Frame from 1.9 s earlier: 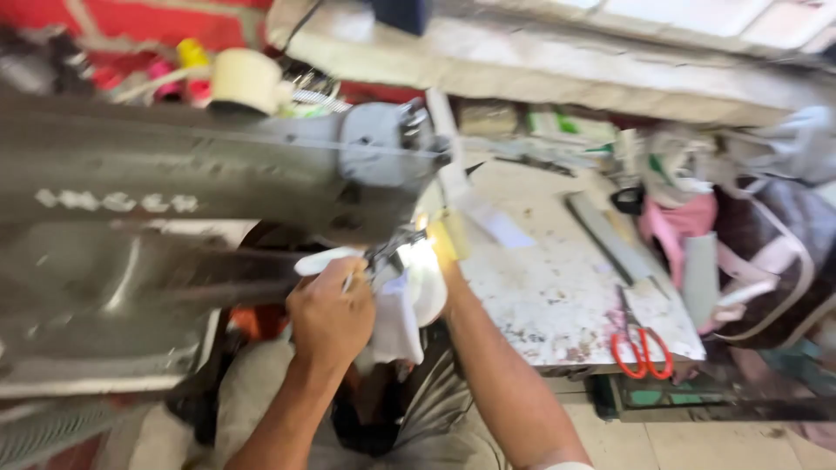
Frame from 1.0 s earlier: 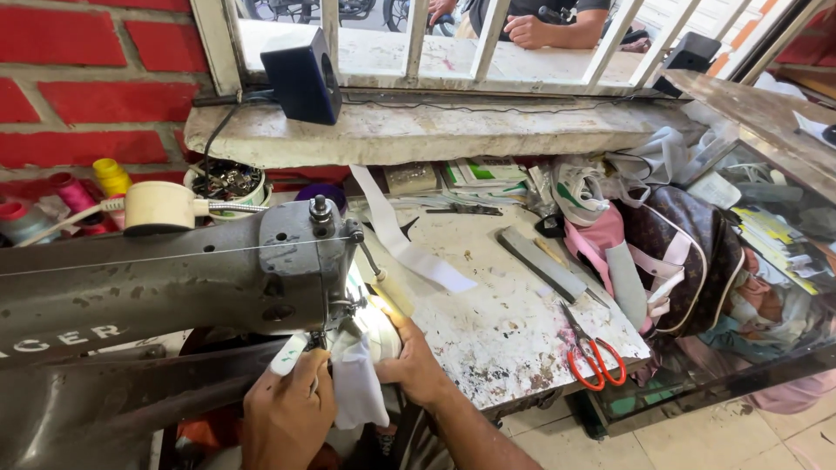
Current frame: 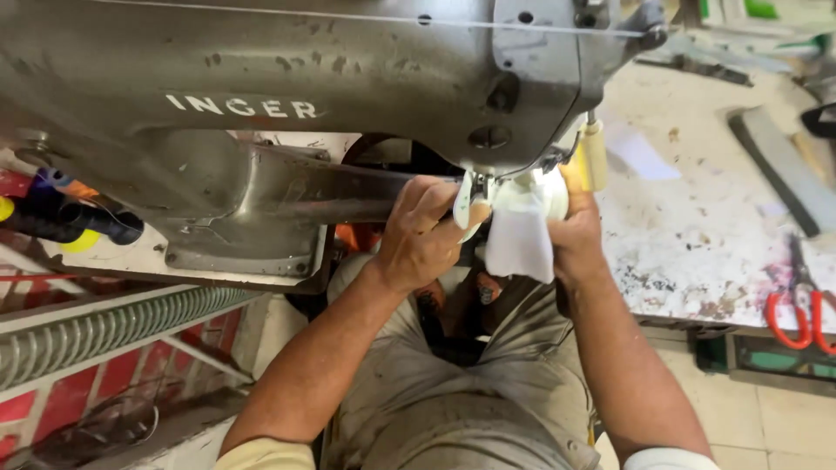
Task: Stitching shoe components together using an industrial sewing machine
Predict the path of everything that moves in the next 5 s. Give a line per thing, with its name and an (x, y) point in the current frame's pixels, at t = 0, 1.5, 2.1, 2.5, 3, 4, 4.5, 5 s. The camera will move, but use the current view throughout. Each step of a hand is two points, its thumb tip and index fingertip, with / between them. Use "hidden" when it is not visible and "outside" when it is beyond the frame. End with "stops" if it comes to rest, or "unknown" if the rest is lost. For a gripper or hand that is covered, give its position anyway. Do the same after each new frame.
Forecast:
white sneaker with straps: (522, 209) (521, 194) (516, 190) (520, 189) (513, 192) (506, 188) stops
left hand: (468, 210)/(485, 210) (481, 228)/(485, 226) (476, 222)/(485, 223) (474, 224)/(486, 225) (475, 218)/(487, 223) (456, 208)/(448, 195) (450, 229)/(450, 235) (475, 222)/(482, 220)
right hand: (519, 222)/(541, 168) (505, 191)/(554, 152) (503, 256)/(538, 243) (543, 209)/(612, 190) (481, 263)/(501, 238) (479, 226)/(472, 217) stops

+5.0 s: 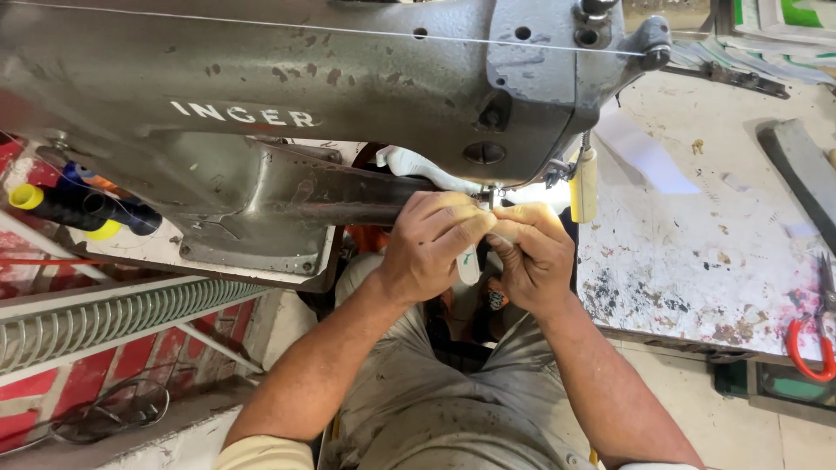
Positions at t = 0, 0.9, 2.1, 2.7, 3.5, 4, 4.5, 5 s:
left hand: (485, 227)/(492, 225) (489, 227)/(490, 234) (512, 232)/(509, 233) (506, 227)/(506, 235) (490, 233)/(483, 245) (487, 235)/(481, 247) (486, 237)/(479, 249) (488, 231)/(487, 236)
right hand: (489, 231)/(486, 223) (524, 193)/(542, 159) (539, 195)/(560, 173) (546, 199)/(566, 173) (546, 215)/(578, 179) (533, 233)/(551, 225) (503, 193)/(583, 175) (531, 199)/(581, 181)

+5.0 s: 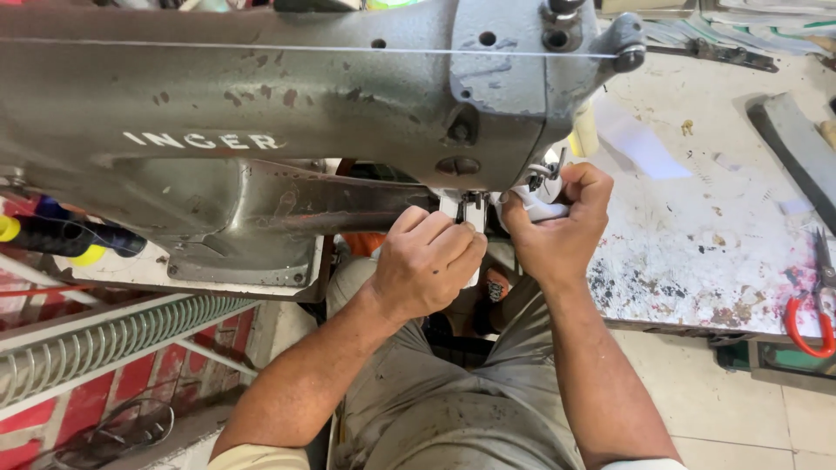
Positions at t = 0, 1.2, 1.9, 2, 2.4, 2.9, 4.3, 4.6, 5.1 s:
white sneaker with straps: (517, 198) (506, 206) (497, 213) (496, 212) (495, 214) (490, 208) (501, 204) stops
left hand: (476, 237)/(475, 242) (464, 236)/(463, 246) (468, 236)/(464, 249) (470, 238)/(466, 250) (471, 244)/(465, 257) (469, 248)/(462, 260) (469, 247)/(465, 256) (473, 250)/(471, 258) (476, 250)/(475, 255)
right hand: (519, 197)/(569, 176) (507, 218)/(568, 180) (523, 161)/(552, 176) (525, 160)/(549, 176) (527, 178)/(559, 186) (498, 218)/(492, 227) (511, 211)/(510, 209) stops

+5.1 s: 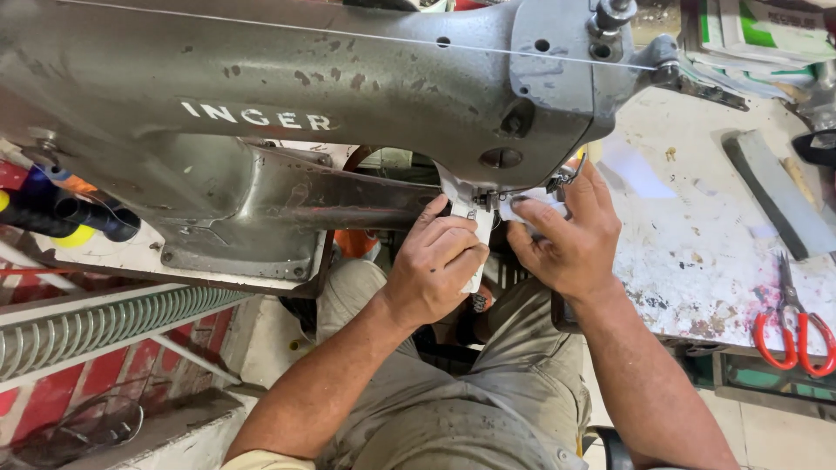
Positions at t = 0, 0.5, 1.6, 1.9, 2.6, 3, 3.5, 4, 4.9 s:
left hand: (487, 249)/(485, 253) (494, 247)/(490, 249) (488, 237)/(490, 247) (483, 235)/(488, 249) (477, 234)/(480, 248) (467, 238)/(460, 214) (487, 238)/(482, 238) (479, 240)/(498, 245) (480, 224)/(480, 217)
right hand: (520, 209)/(520, 211) (524, 207)/(521, 212) (526, 208)/(524, 215) (525, 208)/(523, 216) (528, 210)/(523, 218) (504, 229)/(517, 224) (499, 242)/(506, 234) (499, 231)/(509, 227) (498, 232)/(510, 233)

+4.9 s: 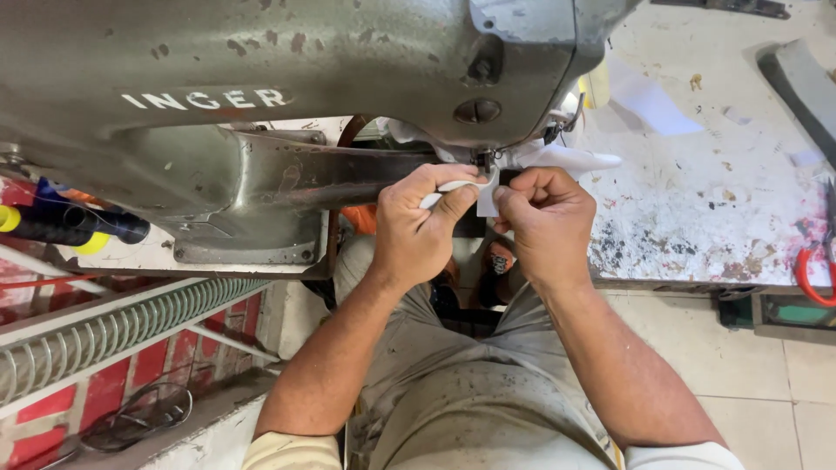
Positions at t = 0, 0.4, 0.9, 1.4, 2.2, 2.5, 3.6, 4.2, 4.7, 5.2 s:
left hand: (476, 185)/(476, 177) (475, 189)/(478, 184) (482, 204)/(484, 197) (481, 224)/(488, 224) (465, 210)/(488, 207) (477, 206)/(495, 208) (476, 204)/(484, 206) (497, 212)/(491, 210) (475, 202)/(488, 214) (478, 204)/(481, 214)
right hand: (502, 191)/(515, 189) (499, 187)/(512, 189) (501, 187)/(513, 189) (502, 188)/(514, 191) (501, 189)/(521, 192) (501, 188)/(521, 194) (511, 154)/(539, 149) (510, 152)/(556, 153) (511, 158)/(550, 158) (505, 177)/(541, 180)

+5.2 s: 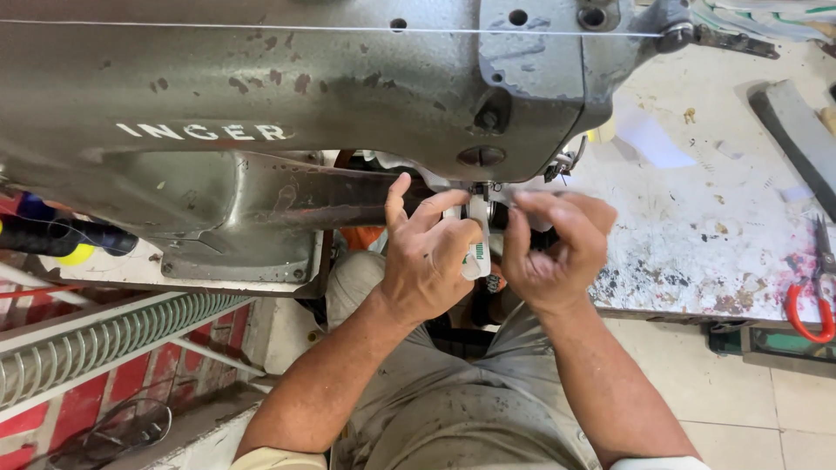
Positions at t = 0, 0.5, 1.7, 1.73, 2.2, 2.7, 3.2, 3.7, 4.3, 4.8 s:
white sneaker with straps: (504, 193) (486, 194) (503, 192) (504, 192) (509, 196) (504, 197) stops
left hand: (476, 234)/(479, 245) (467, 239)/(476, 250) (463, 235)/(475, 249) (464, 234)/(475, 248) (465, 231)/(479, 244) (471, 231)/(475, 249) (470, 232)/(471, 247) (472, 236)/(468, 250) (463, 230)/(455, 248) (462, 231)/(456, 250)
right hand: (504, 208)/(540, 214) (504, 190)/(514, 192) (508, 182)/(571, 163) (512, 183)/(572, 167) (527, 183)/(576, 158) (521, 192)/(570, 159) (517, 177)/(571, 155) stops

